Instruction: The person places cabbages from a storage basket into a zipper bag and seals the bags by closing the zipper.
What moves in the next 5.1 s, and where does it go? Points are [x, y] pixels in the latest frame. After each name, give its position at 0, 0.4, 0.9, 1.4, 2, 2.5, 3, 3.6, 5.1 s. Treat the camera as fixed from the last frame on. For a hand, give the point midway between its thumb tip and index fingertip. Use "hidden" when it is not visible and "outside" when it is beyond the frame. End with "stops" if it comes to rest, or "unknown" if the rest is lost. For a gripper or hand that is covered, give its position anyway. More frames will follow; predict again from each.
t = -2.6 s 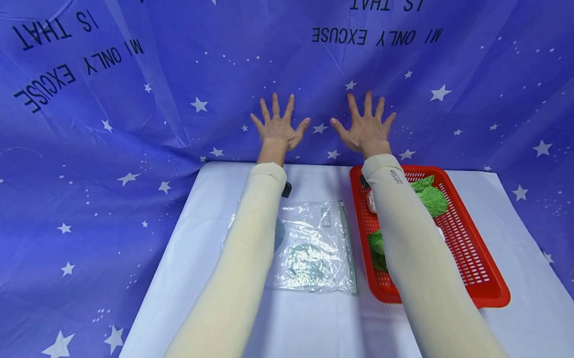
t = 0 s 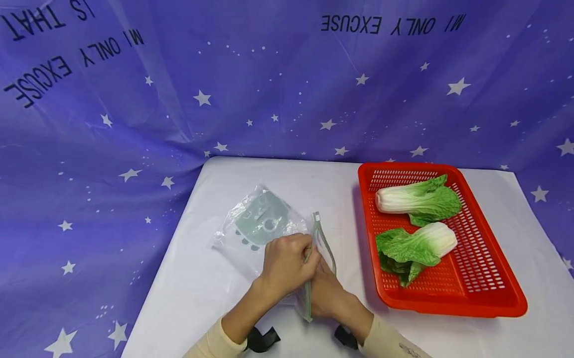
clear zipper bag with green print: [274, 244] [276, 241] [284, 236] [282, 237] [271, 245] [278, 242] stops
left hand: [309, 259] [312, 265] [318, 261] [328, 256] [324, 233] [324, 245] [324, 254] [316, 249] [315, 254]

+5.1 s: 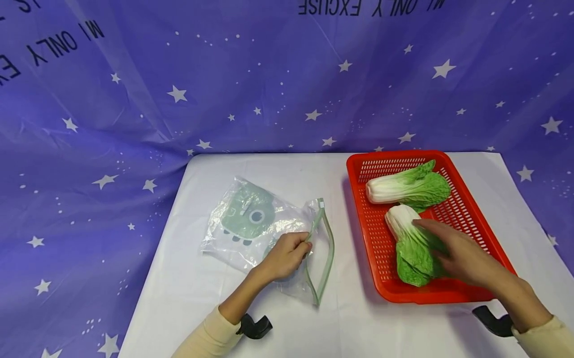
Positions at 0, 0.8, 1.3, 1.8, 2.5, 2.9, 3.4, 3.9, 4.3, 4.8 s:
clear zipper bag with green print: [267, 238] [268, 239] [263, 236] [262, 237] [261, 237] [261, 236] [257, 232] [257, 227] [254, 226] [249, 221]
napa cabbage with loose leaves: [413, 245] [408, 241] [396, 235] [354, 260] [332, 265] [316, 256] [303, 256] [296, 254] [295, 254] [290, 254]
left hand: [305, 251] [303, 252] [296, 246] [293, 245] [296, 244] [295, 245] [296, 247] [295, 246] [293, 246] [271, 238]
right hand: [423, 238] [408, 232] [395, 230] [349, 255] [317, 255] [305, 248] [300, 250] [299, 247] [298, 251] [319, 229]

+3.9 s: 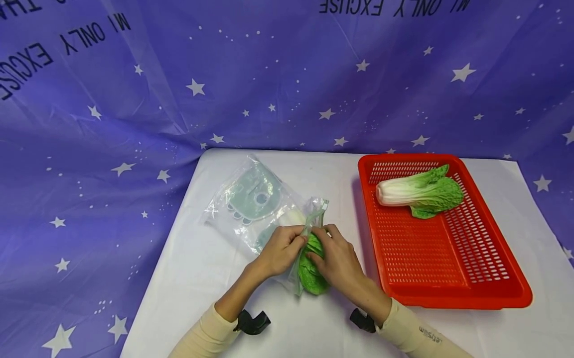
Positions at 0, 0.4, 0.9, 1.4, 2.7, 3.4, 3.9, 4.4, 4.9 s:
clear zipper bag with green print: [268, 222] [265, 221] [261, 216] [266, 213] [301, 159] [310, 203] [321, 210] stops
napa cabbage with loose leaves: [305, 251] [303, 251] [300, 250] [296, 255] [290, 196] [279, 222] [285, 227] stops
napa cabbage with long white stem: [420, 191] [420, 191] [420, 191] [420, 191] [420, 191] [420, 191] [418, 192] [418, 196] [430, 184]
left hand: [305, 243] [303, 242] [282, 233] [280, 235] [224, 112] [292, 163] [313, 172] [319, 178] [321, 177]
right hand: [308, 244] [307, 248] [329, 227] [307, 248] [375, 95] [382, 165] [406, 194] [411, 195] [433, 184]

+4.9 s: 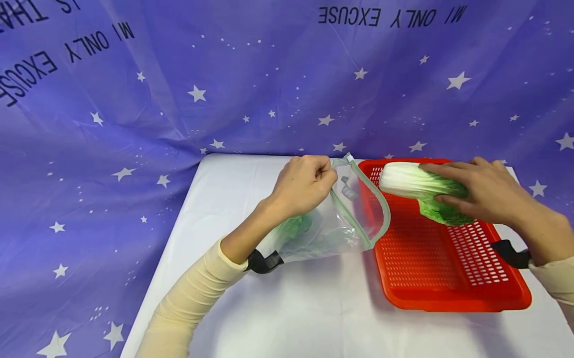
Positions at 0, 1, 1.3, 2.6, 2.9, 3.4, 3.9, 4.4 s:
clear zipper bag with green print: [325, 214] [324, 215] [322, 215] [314, 213] [312, 214] [311, 214] [343, 182] [336, 185]
napa cabbage with loose leaves: [289, 231] [290, 231] [288, 231] [283, 230] [282, 230] [281, 230] [327, 208] [320, 213]
napa cabbage with long white stem: [428, 187] [395, 198] [389, 197] [366, 211] [364, 208] [350, 204] [345, 193] [335, 200]
left hand: [321, 179] [327, 177] [324, 176] [316, 170] [315, 171] [311, 170] [276, 151] unknown
right hand: [431, 186] [391, 197] [382, 196] [363, 209] [398, 187] [388, 219] [408, 142] [385, 155]

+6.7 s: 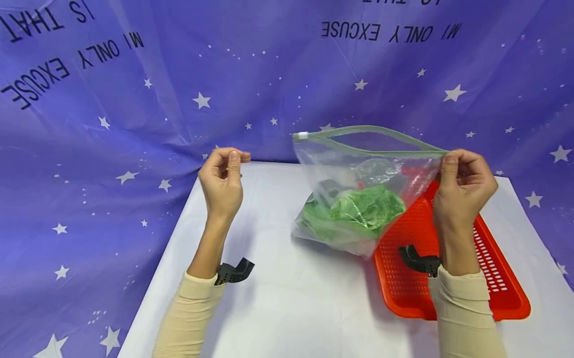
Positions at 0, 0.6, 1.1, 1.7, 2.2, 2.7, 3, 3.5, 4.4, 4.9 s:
clear zipper bag with green print: [359, 189] [351, 197] [348, 196] [344, 199] [348, 200] [347, 200] [349, 199] [345, 201] stops
napa cabbage with loose leaves: [325, 219] [321, 221] [316, 224] [316, 227] [315, 229] [313, 227] [315, 226] [316, 229] [312, 233] [311, 231]
napa cabbage with long white stem: [363, 212] [355, 216] [355, 217] [350, 220] stops
right hand: [444, 153] [430, 156] [429, 157] [360, 146] [299, 155] [297, 158] [301, 158] [307, 160] [318, 163] [325, 162]

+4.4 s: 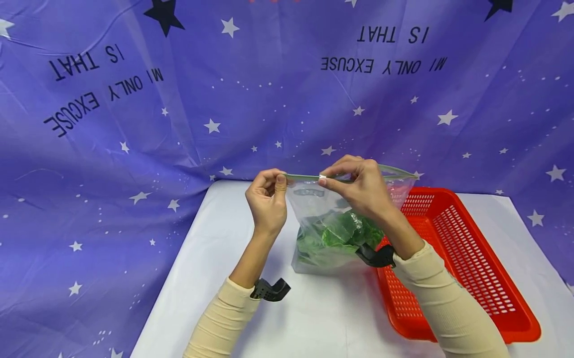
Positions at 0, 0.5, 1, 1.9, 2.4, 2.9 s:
left hand: [283, 174] [280, 174] [277, 173] [272, 171] [268, 171] unknown
right hand: [319, 180] [325, 180] [329, 178] [344, 178] [353, 178] unknown

